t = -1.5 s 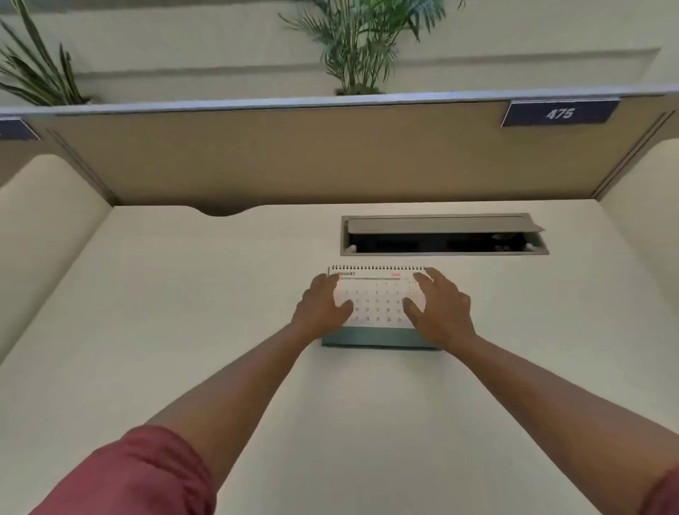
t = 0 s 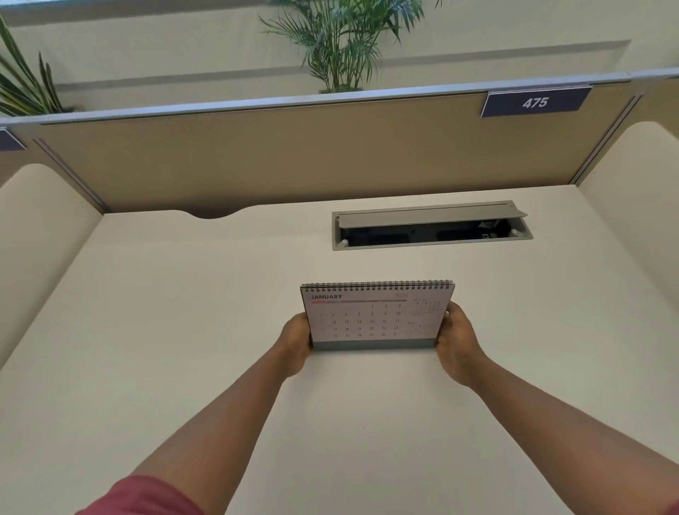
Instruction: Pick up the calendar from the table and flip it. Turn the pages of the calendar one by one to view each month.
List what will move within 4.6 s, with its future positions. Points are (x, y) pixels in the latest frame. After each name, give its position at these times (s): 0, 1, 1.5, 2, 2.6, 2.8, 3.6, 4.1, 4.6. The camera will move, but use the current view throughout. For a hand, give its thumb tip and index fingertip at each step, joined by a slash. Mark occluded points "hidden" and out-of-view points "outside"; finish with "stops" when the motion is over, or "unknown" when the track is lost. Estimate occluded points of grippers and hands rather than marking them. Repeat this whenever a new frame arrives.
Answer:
spiral-bound desk calendar: (377, 315) (375, 314) (375, 314) (375, 315) (357, 313) (363, 313) (375, 315) (372, 310) (366, 312)
left hand: (311, 320)/(336, 311) (308, 330)/(325, 314) (315, 343)/(318, 319) (319, 333)/(314, 313) (383, 299)/(346, 276) (365, 301)/(359, 281) (332, 279)/(360, 272) (326, 297)/(329, 267) (300, 321)/(291, 294)
right hand: (439, 304)/(413, 299) (426, 341)/(423, 309) (425, 344)/(429, 315) (427, 331)/(435, 310) (393, 376)/(386, 379) (386, 390)/(369, 386) (426, 324)/(432, 300) (433, 313)/(426, 300) (416, 343)/(415, 315)

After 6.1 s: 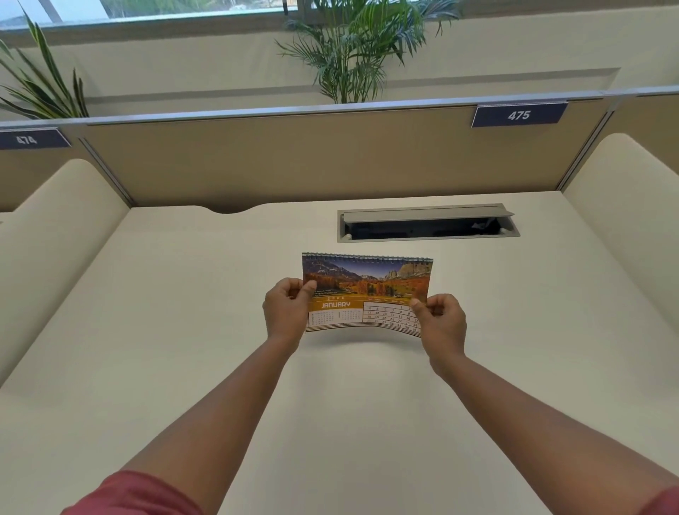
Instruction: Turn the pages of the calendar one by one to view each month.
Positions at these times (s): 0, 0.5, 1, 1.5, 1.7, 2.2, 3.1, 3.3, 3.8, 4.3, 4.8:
left hand: (309, 281)/(308, 291) (314, 286)/(306, 291) (287, 280)/(310, 279) (323, 242)/(334, 248) (327, 249)/(329, 256) (303, 277)/(305, 270) (291, 286)/(301, 288) (302, 294)/(287, 270) (319, 296)/(309, 252) (313, 234)/(309, 240) (307, 237)/(315, 264)
right hand: (415, 299)/(426, 307) (415, 302)/(425, 306) (439, 285)/(434, 290) (425, 283)/(422, 270) (423, 278)/(422, 267) (417, 293)/(410, 281) (417, 287)/(410, 299) (422, 284)/(407, 284) (424, 276)/(412, 276) (418, 289)/(417, 299) (420, 292)/(423, 294)

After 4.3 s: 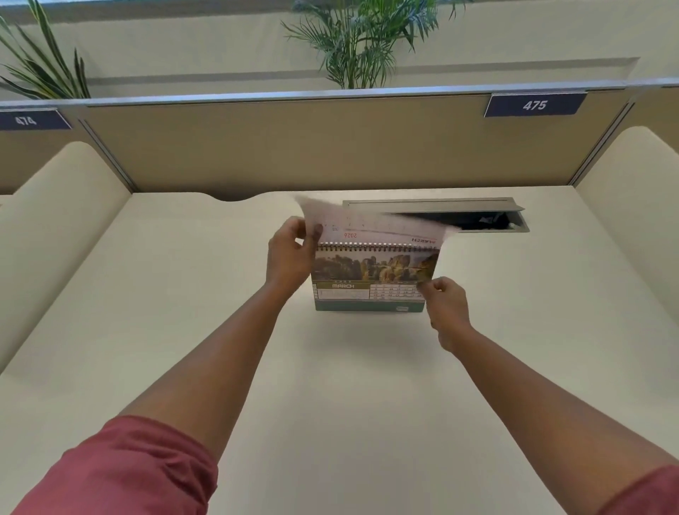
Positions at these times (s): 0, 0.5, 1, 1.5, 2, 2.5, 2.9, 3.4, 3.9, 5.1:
left hand: (318, 225)/(313, 231) (312, 228)/(319, 256) (304, 275)/(310, 276) (307, 274)/(309, 292) (318, 270)/(313, 242) (311, 230)/(311, 226) (298, 254)/(309, 269) (322, 284)/(313, 289) (318, 286)/(313, 300) (320, 294)/(306, 271)
right hand: (423, 284)/(423, 294) (425, 287)/(428, 289) (423, 283)/(422, 295) (428, 278)/(416, 286) (439, 279)/(415, 281) (429, 284)/(424, 286) (430, 286)/(428, 284) (426, 289)/(430, 282) (423, 289)/(426, 298) (441, 282)/(411, 286)

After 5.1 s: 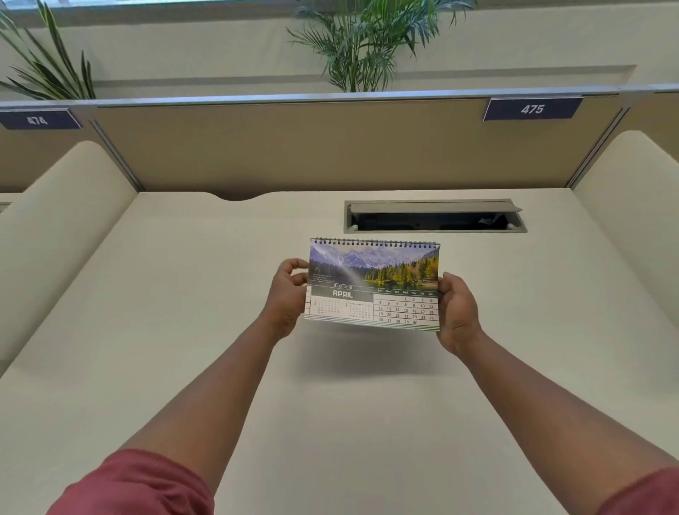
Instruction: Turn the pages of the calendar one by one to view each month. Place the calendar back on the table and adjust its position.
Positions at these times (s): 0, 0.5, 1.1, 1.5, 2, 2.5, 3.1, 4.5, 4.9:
left hand: (323, 289)/(310, 267) (317, 222)/(317, 239) (297, 245)/(309, 264) (308, 261)/(311, 275) (324, 273)/(312, 283) (323, 276)/(312, 284) (304, 287)/(311, 283) (299, 240)/(321, 264) (311, 277)/(328, 288)
right hand: (441, 278)/(412, 281) (434, 280)/(424, 285) (425, 277)/(424, 282) (423, 279)/(429, 289) (426, 280)/(438, 282) (425, 278)/(426, 292) (432, 277)/(416, 280) (429, 280)/(432, 272) (421, 294)/(410, 279)

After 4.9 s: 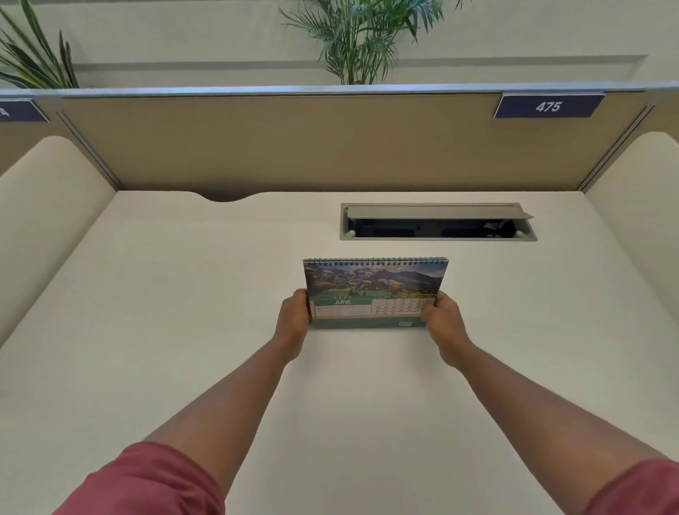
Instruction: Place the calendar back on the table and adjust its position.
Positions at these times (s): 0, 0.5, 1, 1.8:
spiral-bound desk calendar: (373, 293) (332, 253) (285, 216) (281, 214)
left hand: (303, 295)/(322, 307) (270, 270)/(288, 271) (230, 236)/(247, 235) (227, 235)/(245, 233)
right hand: (424, 314)/(412, 297) (380, 265)/(368, 248) (332, 226)/(320, 213) (329, 225)/(315, 213)

